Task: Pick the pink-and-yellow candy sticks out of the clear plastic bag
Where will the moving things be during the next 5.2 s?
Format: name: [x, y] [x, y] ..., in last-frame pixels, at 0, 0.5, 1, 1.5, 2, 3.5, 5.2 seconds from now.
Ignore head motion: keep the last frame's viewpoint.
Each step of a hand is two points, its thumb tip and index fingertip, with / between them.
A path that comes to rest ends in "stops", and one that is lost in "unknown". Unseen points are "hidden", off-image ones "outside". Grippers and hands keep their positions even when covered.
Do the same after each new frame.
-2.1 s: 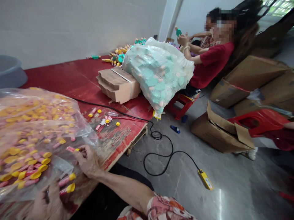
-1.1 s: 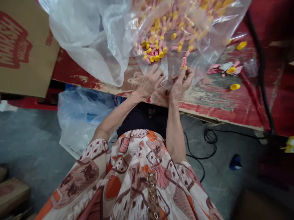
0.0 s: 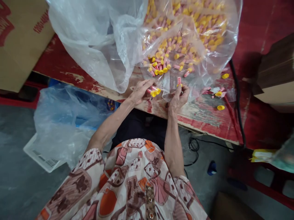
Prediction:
pink-and-yellow candy stick: [179, 82] [178, 83] [175, 84] [170, 86] [170, 86] [167, 87] [164, 83]
left hand: [157, 78]/[154, 86] [161, 94]/[161, 94] [160, 94]/[161, 93] [149, 93]/[155, 94] [146, 89]/[147, 90] [146, 91]/[147, 89] unknown
right hand: [182, 86]/[179, 87] [181, 85]/[177, 89] [178, 86]/[175, 90] [172, 88]/[173, 91] [171, 85]/[173, 90] [169, 88]/[169, 88] [167, 84]/[167, 79]

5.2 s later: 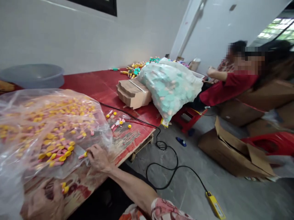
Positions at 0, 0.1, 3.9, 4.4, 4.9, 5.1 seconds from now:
bunch of pink-and-yellow candy sticks: hidden [63, 187] hidden [72, 182] outside outside
right hand: [86, 154]/[82, 152] [86, 154]/[82, 151] [84, 155]/[88, 154] [90, 152]/[91, 156] [92, 153]/[94, 155] [90, 155]/[94, 157]

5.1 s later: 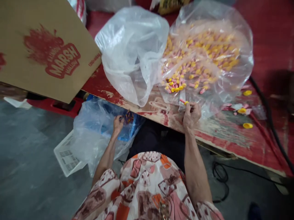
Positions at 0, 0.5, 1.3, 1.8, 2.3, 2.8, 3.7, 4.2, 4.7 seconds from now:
pink-and-yellow candy stick: [184, 102] [183, 104] [184, 102] [184, 100] [191, 99] [187, 104] [185, 108] [175, 109] [172, 105]
left hand: [122, 116]/[122, 117] [139, 81]/[143, 77] [136, 82]/[131, 79] [168, 92]/[169, 85] [168, 96]/[172, 84] [170, 101]/[174, 97] [174, 107]/[176, 106] [175, 105]/[179, 99] [174, 99]/[175, 97]
right hand: [188, 103]/[186, 107] [187, 103]/[184, 107] [189, 102]/[186, 105] [189, 101]/[185, 104] [195, 102]/[190, 105] [193, 103]/[189, 107] [191, 108]/[186, 110] [191, 109]/[186, 110] unknown

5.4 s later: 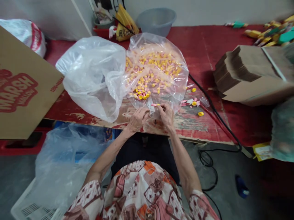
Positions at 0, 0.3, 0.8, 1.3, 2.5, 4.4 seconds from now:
pink-and-yellow candy stick: [156, 105] [152, 110] [153, 110] [156, 110] [146, 111] hidden
left hand: [147, 114]/[149, 113] [143, 116]/[150, 111] [140, 108]/[145, 102] [140, 102]/[139, 100] [146, 107]/[146, 106] unknown
right hand: [157, 104]/[157, 108] [154, 108]/[154, 112] [154, 110]/[154, 113] [158, 108]/[158, 112] [161, 111]/[157, 111] [167, 101]/[165, 97]

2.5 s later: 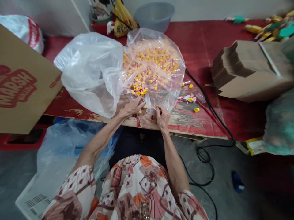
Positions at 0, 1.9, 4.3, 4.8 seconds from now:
right hand: [158, 107]/[155, 107] [165, 97]/[163, 93] [164, 96]/[163, 91] [162, 92]/[163, 88]

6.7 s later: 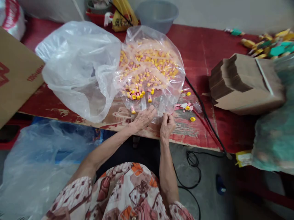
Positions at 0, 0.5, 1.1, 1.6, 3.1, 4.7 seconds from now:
pink-and-yellow candy stick: [168, 114] [164, 115] [161, 115] [161, 116] hidden hidden
left hand: [148, 114]/[153, 114] [153, 121]/[160, 117] [154, 117]/[156, 116] [152, 118]/[155, 115] [127, 114]/[130, 112] [96, 140]/[97, 140]
right hand: [166, 114]/[161, 116] [164, 115]/[161, 116] [164, 115]/[161, 114] [164, 115]/[161, 114] [160, 106]/[157, 107] [147, 113]/[147, 115]

